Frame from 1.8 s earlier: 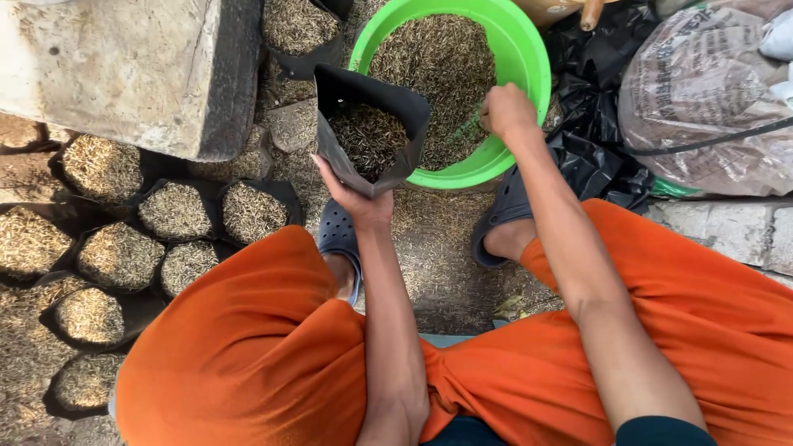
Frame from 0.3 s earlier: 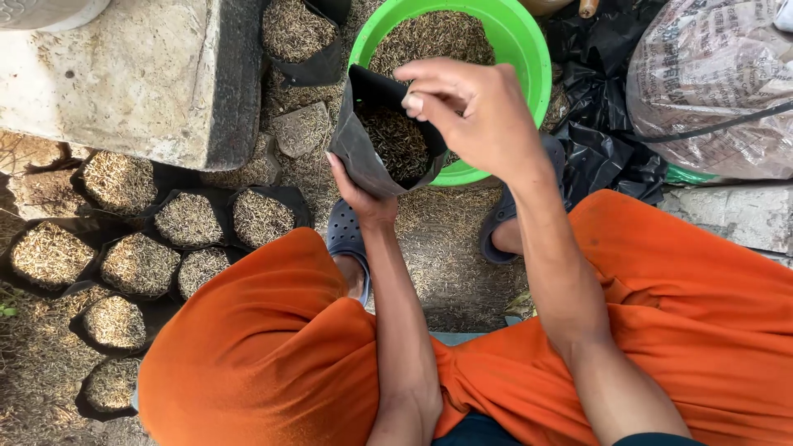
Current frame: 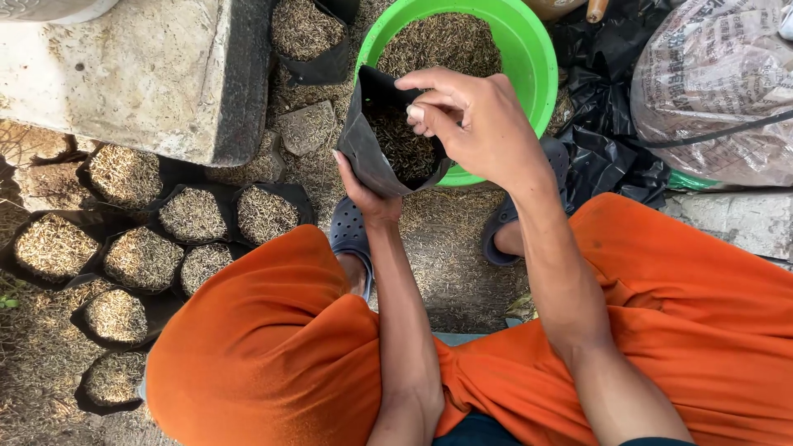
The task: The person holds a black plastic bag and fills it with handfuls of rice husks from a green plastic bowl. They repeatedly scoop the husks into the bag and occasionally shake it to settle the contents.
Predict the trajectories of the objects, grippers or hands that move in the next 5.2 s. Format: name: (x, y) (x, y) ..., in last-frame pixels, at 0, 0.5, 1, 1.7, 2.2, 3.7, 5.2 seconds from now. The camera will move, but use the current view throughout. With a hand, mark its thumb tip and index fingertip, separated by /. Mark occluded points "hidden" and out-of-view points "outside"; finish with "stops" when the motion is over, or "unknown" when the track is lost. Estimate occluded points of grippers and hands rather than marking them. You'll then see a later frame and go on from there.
black plastic planting bag: (390, 134) (388, 134) (387, 134) (356, 140) (395, 128) stops
left hand: (334, 157)/(361, 128) (331, 156)/(361, 126) (331, 156)/(362, 124) (323, 168)/(342, 132) (336, 159)/(357, 128) (336, 161)/(351, 137) (338, 162)/(350, 142)
right hand: (419, 108)/(401, 82) (399, 126)/(403, 117) (405, 122)/(398, 108) (451, 152)/(432, 140) (462, 115)/(453, 97) (482, 81)/(482, 62) (439, 145)/(448, 132)

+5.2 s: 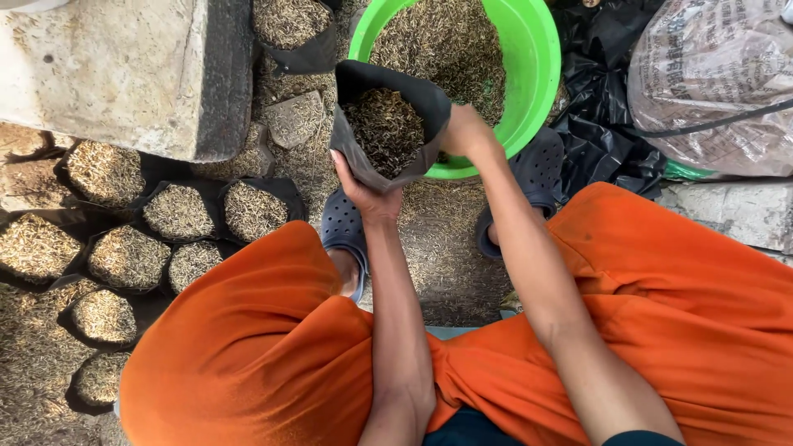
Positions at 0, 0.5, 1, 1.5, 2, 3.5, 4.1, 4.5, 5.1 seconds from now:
black plastic planting bag: (388, 126) (391, 128) (388, 129) (361, 138) (359, 132) (365, 139) (377, 134) (389, 128) (381, 133)
left hand: (332, 159)/(344, 137) (340, 150)/(366, 128) (333, 156)/(362, 129) (313, 170)/(333, 132) (316, 168)/(335, 144) (316, 167)/(339, 131) (322, 162)/(345, 127) (325, 154)/(350, 119) (324, 160)/(347, 127)
right hand: (437, 140)/(445, 126) (423, 110)/(401, 74) (405, 117)/(369, 91) (420, 135)/(402, 123) (429, 149)/(424, 133) (422, 147)/(406, 134) (427, 149)/(431, 143) (443, 80)/(435, 56) (421, 156)/(417, 137)

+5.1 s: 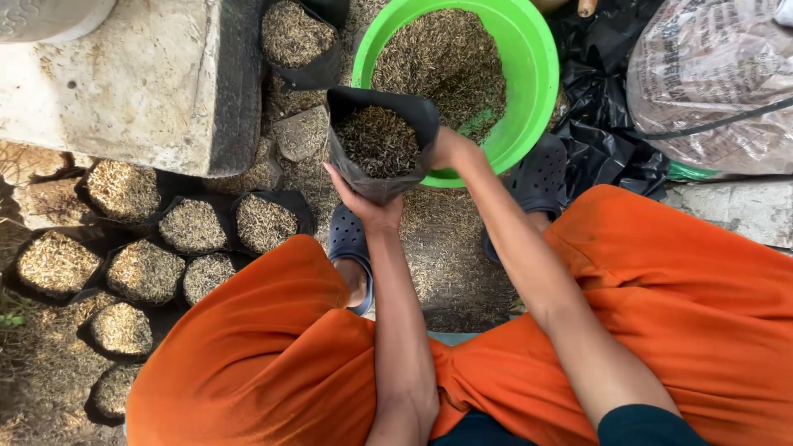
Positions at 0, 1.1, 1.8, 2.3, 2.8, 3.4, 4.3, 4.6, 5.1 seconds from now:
right hand: (422, 163)/(418, 145) (429, 87)/(422, 60) (417, 138)/(411, 109) (437, 149)/(441, 143) (463, 103)/(462, 90) (520, 25)/(509, 27) (477, 135)/(460, 119) (411, 156)/(407, 141) (429, 143)/(425, 133)

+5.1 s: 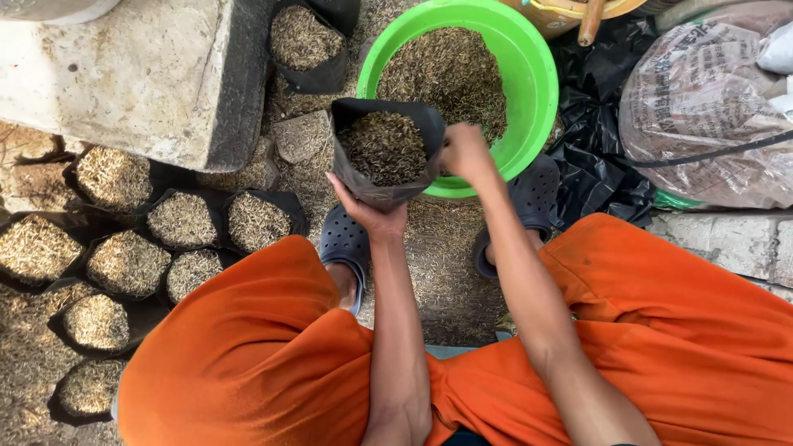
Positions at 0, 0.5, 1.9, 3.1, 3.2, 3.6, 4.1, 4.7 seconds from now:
right hand: (436, 154)/(433, 145) (395, 134)/(376, 118) (430, 167)/(428, 162) (455, 129)/(448, 123) (452, 127)/(449, 122) (452, 125)/(452, 127) (452, 123)/(457, 120) (418, 122)/(412, 104)

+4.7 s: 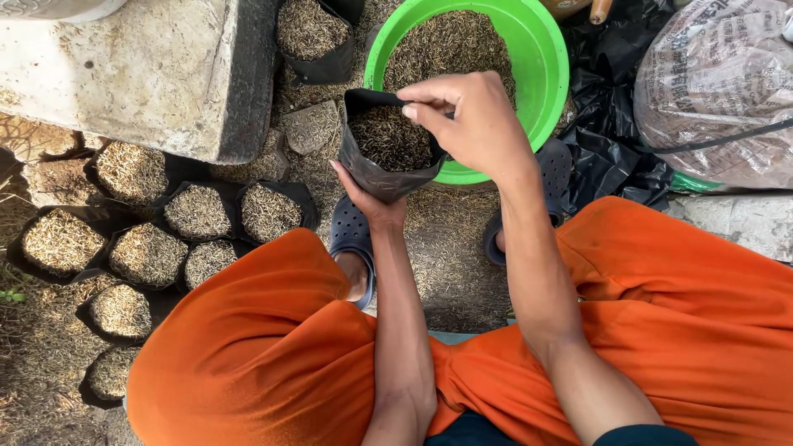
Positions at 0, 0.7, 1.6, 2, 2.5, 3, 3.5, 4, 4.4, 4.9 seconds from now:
black plastic planting bag: (390, 144) (388, 147) (388, 145) (386, 156) (384, 163) (390, 165) (392, 167) (389, 167) (390, 169) (389, 175)
left hand: (331, 168)/(363, 134) (331, 169)/(360, 136) (330, 169)/(359, 136) (329, 172)/(359, 139) (328, 171)/(359, 140) (329, 172)/(362, 140) (332, 172)/(364, 142) (333, 174)/(363, 145) (344, 178)/(373, 150) (352, 171)/(379, 146)
right hand: (409, 110)/(403, 91) (417, 109)/(409, 89) (421, 110)/(407, 103) (451, 114)/(420, 110) (444, 135)/(411, 129) (446, 138)/(402, 135) (451, 144)/(417, 137) (447, 151)/(418, 144) (444, 140)/(416, 129) (446, 144)/(417, 133)

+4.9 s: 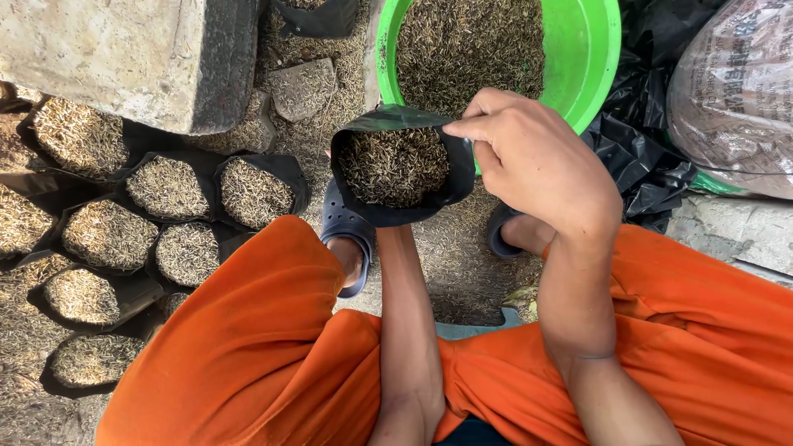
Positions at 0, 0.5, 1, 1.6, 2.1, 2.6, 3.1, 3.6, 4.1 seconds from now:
black plastic planting bag: (400, 165) (399, 167) (399, 168) (400, 169) (396, 173) (345, 164) (296, 146) (313, 116) (416, 93)
left hand: (352, 151)/(384, 122) (354, 153)/(384, 125) (355, 156)/(384, 129) (359, 157)/(385, 131) (356, 154)/(380, 128) (328, 163)/(348, 139) (324, 133)/(341, 94) (292, 141)/(334, 91) (335, 120)/(359, 87)
right hand: (482, 144)/(448, 128) (483, 143)/(448, 129) (485, 147)/(450, 130) (487, 149)/(450, 135) (479, 149)/(445, 131) (420, 128)/(411, 83) (433, 133)/(416, 105) (500, 84)/(496, 54) (487, 68)/outside

